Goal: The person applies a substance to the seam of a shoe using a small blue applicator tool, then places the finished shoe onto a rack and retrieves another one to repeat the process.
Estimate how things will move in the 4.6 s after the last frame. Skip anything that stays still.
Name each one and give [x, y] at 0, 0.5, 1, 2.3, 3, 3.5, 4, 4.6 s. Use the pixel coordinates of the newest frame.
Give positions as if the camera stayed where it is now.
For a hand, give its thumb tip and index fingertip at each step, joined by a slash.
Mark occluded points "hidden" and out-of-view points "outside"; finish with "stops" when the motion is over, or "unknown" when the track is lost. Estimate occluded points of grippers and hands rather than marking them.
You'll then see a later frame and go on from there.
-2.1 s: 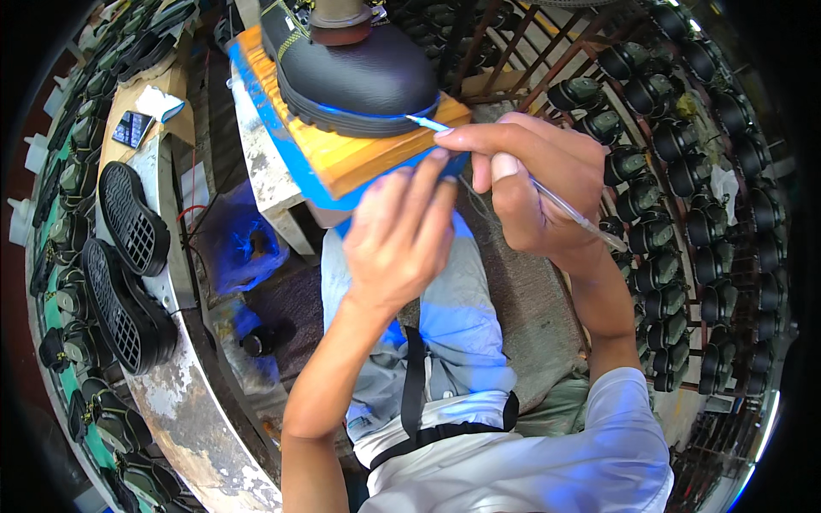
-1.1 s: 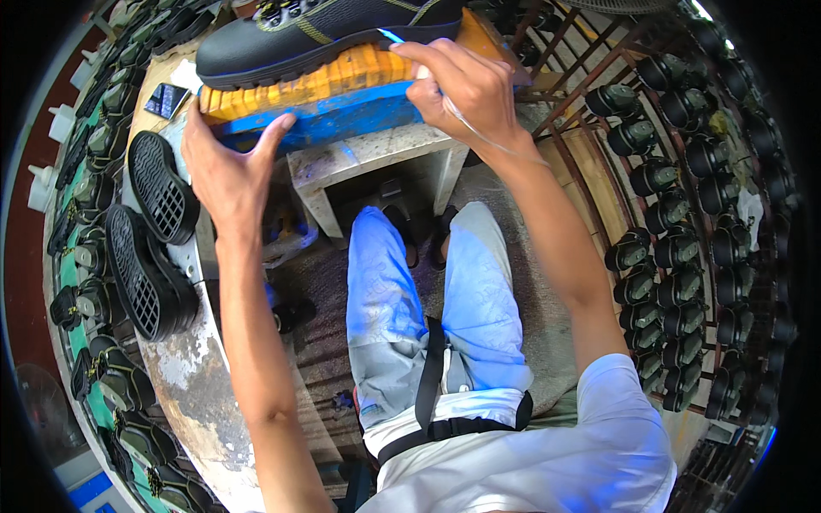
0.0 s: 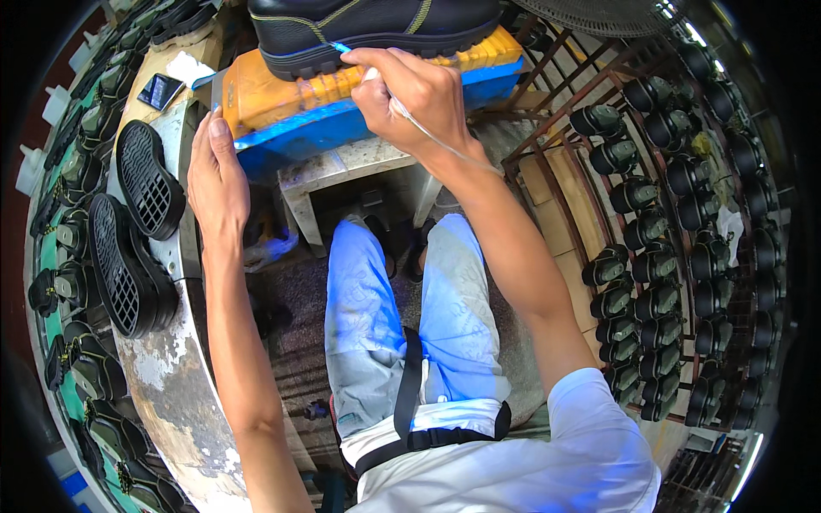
blue applicator pen: [344, 50] [466, 60] [472, 79] [637, 311] hidden hidden [719, 344] [467, 25]
yellow and blue turntable block: [340, 109] [361, 105] [341, 87] [357, 95] stops
black shoe upper on green last: [372, 23] [378, 27] [325, 10] [587, 292] [711, 363] [714, 337] hidden hidden
black shoe upper on green last: hidden hidden hidden [728, 347] [728, 347] [722, 301] [698, 331] [249, 26]
black rubber sole: [366, 54] [372, 63] [362, 44] [358, 34] [358, 34] [358, 34] [358, 34] [365, 38]
left hand: [211, 124]/[219, 112] [207, 97]/[216, 84] [257, 179]/[243, 156] [581, 289]/[635, 256] [507, 132]/[519, 115] [509, 125]/[515, 112] [556, 288]/[618, 212] [188, 108]/[155, 33]
right hand: [372, 77]/[354, 57] [490, 90]/[480, 69] [440, 112]/[433, 72] [587, 345]/[620, 312] [712, 359]/[719, 374] [710, 285]/[726, 299] [665, 384]/[700, 341] [413, 69]/[421, 25]

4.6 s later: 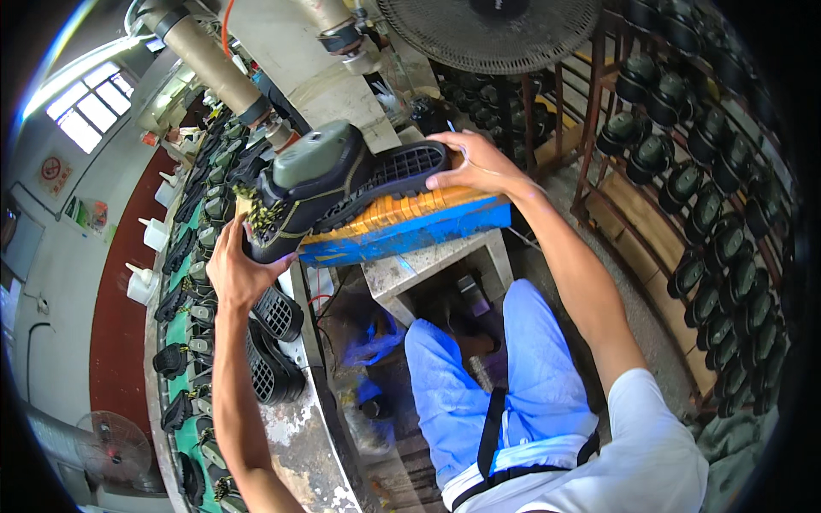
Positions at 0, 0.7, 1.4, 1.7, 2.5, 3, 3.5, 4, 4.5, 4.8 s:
blue applicator pen: [453, 130] hidden hidden hidden [458, 133] [476, 131] [458, 250] [459, 210] [377, 263] [352, 230]
yellow and blue turntable block: [404, 221] [404, 221] [404, 221] [404, 221] [404, 221] [401, 222] [430, 245] [434, 229] [399, 268] [383, 245]
black shoe upper on green last: [308, 186] [364, 163] [363, 164] [365, 165] [370, 166] [360, 178] [406, 195] [404, 179] [366, 221] [352, 195]
black rubber sole: [385, 180] [380, 193] [367, 197] [368, 198] [376, 193] [370, 206] [404, 237] [405, 213] [355, 276] [344, 244]
left hand: [287, 256]/[243, 211] [328, 225]/[293, 176] [302, 218]/[293, 175] [301, 219]/[293, 178] [309, 231]/[289, 183] [316, 243]/[291, 206] [501, 276]/[498, 250] [537, 251]/[531, 225] [374, 305]/[371, 294] [311, 277]/[300, 266]
right hand: [428, 187]/[423, 144] [435, 179]/[432, 136] [435, 175]/[431, 136] [437, 173]/[433, 138] [431, 158]/[426, 136] [482, 137]/[475, 112] [495, 276]/[469, 257] [486, 234]/[468, 220] [413, 268]/[394, 264] [378, 242]/[365, 234]

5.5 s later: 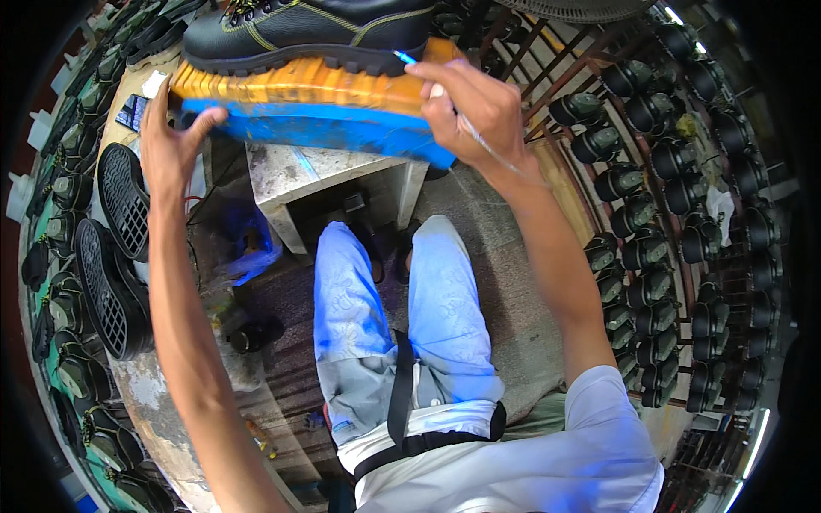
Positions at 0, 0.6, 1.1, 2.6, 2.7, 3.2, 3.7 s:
blue applicator pen: [408, 60] [300, 85] [369, 45] hidden hidden [651, 284] [715, 374]
yellow and blue turntable block: [321, 105] [308, 132] [341, 105] [331, 96] stops
black shoe upper on green last: [308, 26] [321, 31] [343, 21] [346, 12] [339, 3] [635, 216] [712, 330]
black rubber sole: [305, 58] [309, 71] [339, 52] [474, 40] stops
left hand: [228, 108]/[175, 79] [195, 164]/[200, 144] [181, 128]/[191, 111] [332, 37]/outside [334, 37]/outside [576, 227]/[661, 199] [614, 161]/[644, 152]
right hand: [434, 92]/[418, 72] [336, 108]/[313, 90] [392, 77]/[378, 54] [372, 69]/[400, 27] [366, 72]/[394, 29] [582, 311]/[660, 290] [704, 333]/[720, 341]

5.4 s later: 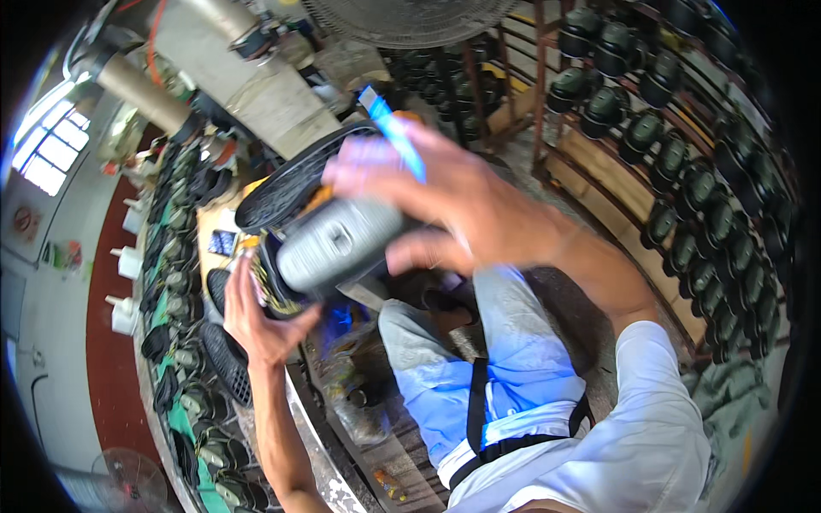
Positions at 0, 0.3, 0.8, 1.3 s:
blue applicator pen: [394, 132] [389, 97] hidden hidden
black shoe upper on green last: [327, 250] [259, 178] [301, 148] [303, 151]
black rubber sole: [295, 182] [334, 160] [329, 174] [322, 181]
left hand: [308, 288]/[248, 244] [254, 244]/[208, 203] [287, 212]/[249, 163] [278, 208]/[253, 171]
right hand: [396, 220]/[375, 138] [367, 161]/[364, 116] [378, 156]/[366, 120] [377, 155]/[363, 123]

